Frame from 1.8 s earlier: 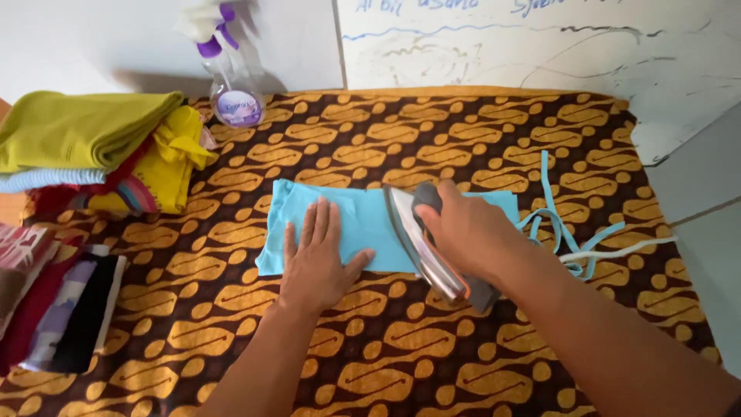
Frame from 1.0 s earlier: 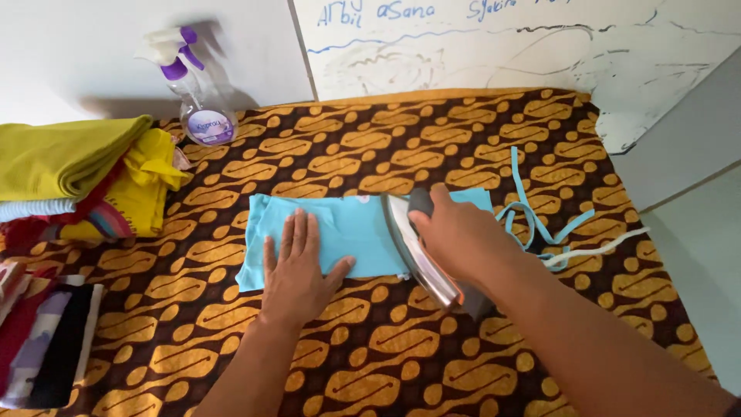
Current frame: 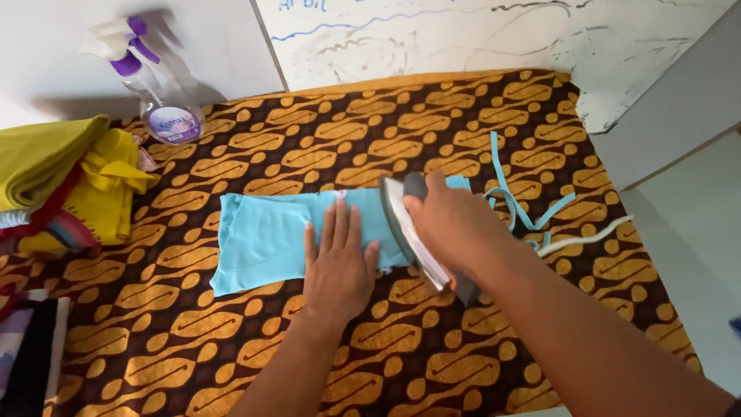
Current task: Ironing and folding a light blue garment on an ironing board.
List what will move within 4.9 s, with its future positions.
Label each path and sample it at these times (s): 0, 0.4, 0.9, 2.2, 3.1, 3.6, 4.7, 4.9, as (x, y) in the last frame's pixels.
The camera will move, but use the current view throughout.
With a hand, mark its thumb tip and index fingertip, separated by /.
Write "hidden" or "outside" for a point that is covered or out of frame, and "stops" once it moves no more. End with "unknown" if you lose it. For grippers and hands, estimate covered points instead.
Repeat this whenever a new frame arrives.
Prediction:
silver and black clothes iron: (425, 235) (436, 250) (447, 255) (455, 253) (528, 204) (521, 206) (446, 243) (453, 245)
left hand: (375, 246)/(352, 209) (382, 249)/(351, 210) (385, 252)/(350, 211) (400, 260)/(360, 210) (441, 220)/(432, 205) (433, 202)/(424, 191) (370, 297)/(333, 249) (369, 298)/(332, 249)
right hand: (408, 202)/(437, 190) (421, 219)/(449, 212) (434, 224)/(460, 215) (448, 223)/(465, 213) (526, 168)/(550, 157) (518, 177)/(538, 166) (440, 255)/(445, 220) (443, 261)/(447, 225)

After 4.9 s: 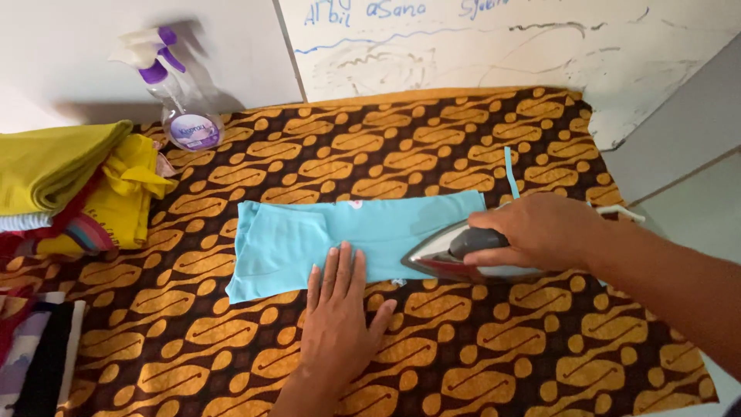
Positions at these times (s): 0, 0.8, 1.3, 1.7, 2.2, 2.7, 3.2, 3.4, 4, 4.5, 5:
silver and black clothes iron: (477, 251) (476, 253) (474, 250) (501, 242) (551, 194) (562, 132) (575, 135) (576, 139) (563, 158) stops
light blue garment with straps: (364, 240) (364, 240) (364, 240) (364, 240) (364, 240) (364, 240) (364, 240) (364, 240) (364, 240) (344, 246) (305, 244)
left hand: (391, 302)/(355, 252) (391, 302)/(356, 252) (390, 301)/(354, 252) (391, 301)/(354, 252) (421, 255)/(398, 219) (461, 237)/(445, 198) (457, 252)/(443, 205) (454, 263)/(440, 209) (421, 270)/(403, 217) (382, 271)/(369, 228) (354, 248)/(354, 221)
right hand: (468, 267)/(471, 232) (465, 261)/(476, 234) (462, 254)/(480, 236) (484, 224)/(506, 217) (548, 166)/(559, 168) (583, 134)/(587, 119) (594, 150)/(607, 134) (593, 159)/(601, 148) (461, 226)/(504, 215) (420, 222)/(448, 217) (348, 220)/(360, 185)

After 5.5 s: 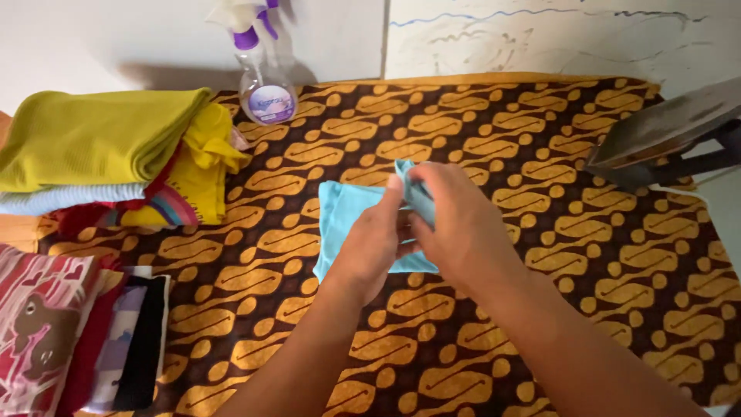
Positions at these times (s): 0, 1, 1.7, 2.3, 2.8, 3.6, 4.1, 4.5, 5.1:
light blue garment with straps: (380, 226) (385, 235) (389, 238) (385, 236) (384, 239) (390, 234) stops
left hand: (396, 182)/(430, 210) (340, 210)/(354, 222) (324, 223)/(341, 232) (309, 232)/(315, 239) (292, 250)/(285, 243) (344, 278)/(332, 266) (343, 267)/(331, 263) (359, 215)/(349, 196) (340, 204)/(325, 194)
right hand: (409, 217)/(416, 176) (432, 232)/(433, 194) (403, 169)/(408, 157) (384, 232)/(381, 211) (332, 143)/(338, 126) (434, 195)/(457, 190) (439, 180)/(438, 183) (439, 207)/(442, 200) (436, 186)/(444, 181)

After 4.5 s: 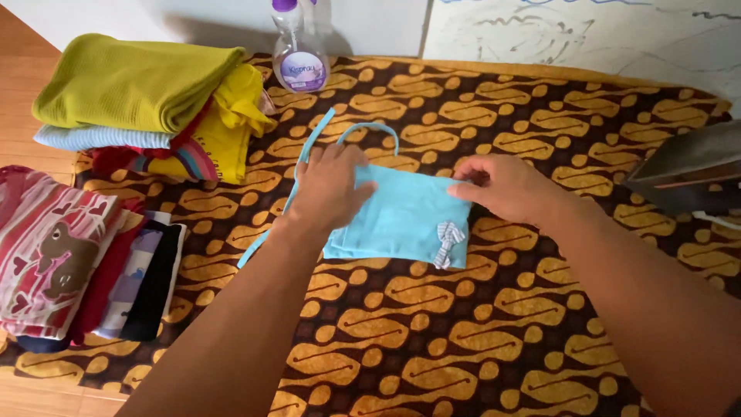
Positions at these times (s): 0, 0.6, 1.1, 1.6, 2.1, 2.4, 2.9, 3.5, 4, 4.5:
light blue garment with straps: (403, 215) (400, 213) (403, 213) (454, 199) (459, 204) stops
left hand: (371, 191)/(364, 171) (354, 178)/(340, 166) (359, 202)/(337, 199) (420, 177)/(395, 164) (466, 193)/(468, 160) (470, 216)/(440, 155) (464, 214)/(437, 160) (470, 250)/(429, 169) (471, 225)/(435, 165) (472, 215)/(444, 168)
right hand: (453, 193)/(458, 188) (454, 171)/(464, 167) (447, 192)/(446, 194) (517, 181)/(514, 177) (492, 207)/(519, 162) (485, 233)/(529, 174) (505, 262)/(513, 213) (499, 235)/(506, 190) (491, 212)/(514, 167) (508, 200)/(523, 168)

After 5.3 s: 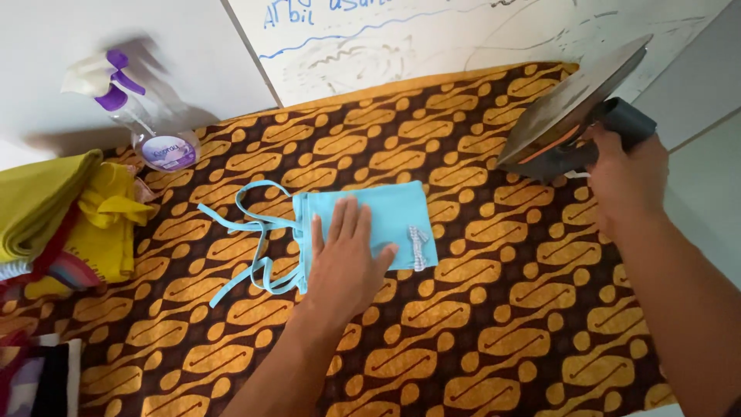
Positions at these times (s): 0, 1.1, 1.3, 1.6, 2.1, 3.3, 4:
silver and black clothes iron: (573, 122) (366, 243) (358, 253) (354, 255) (346, 253) (335, 271) (339, 274)
left hand: (390, 248)/(359, 208) (328, 281)/(292, 247) (323, 279)/(288, 247) (320, 281)/(283, 247) (306, 280)/(280, 250) (277, 290)/(266, 259) (273, 286)/(268, 260)
right hand: (596, 130)/(601, 127) (367, 225)/(377, 206) (356, 244)/(359, 212) (347, 239)/(348, 203) (338, 250)/(345, 223) (344, 268)/(350, 244) (341, 268)/(348, 243)

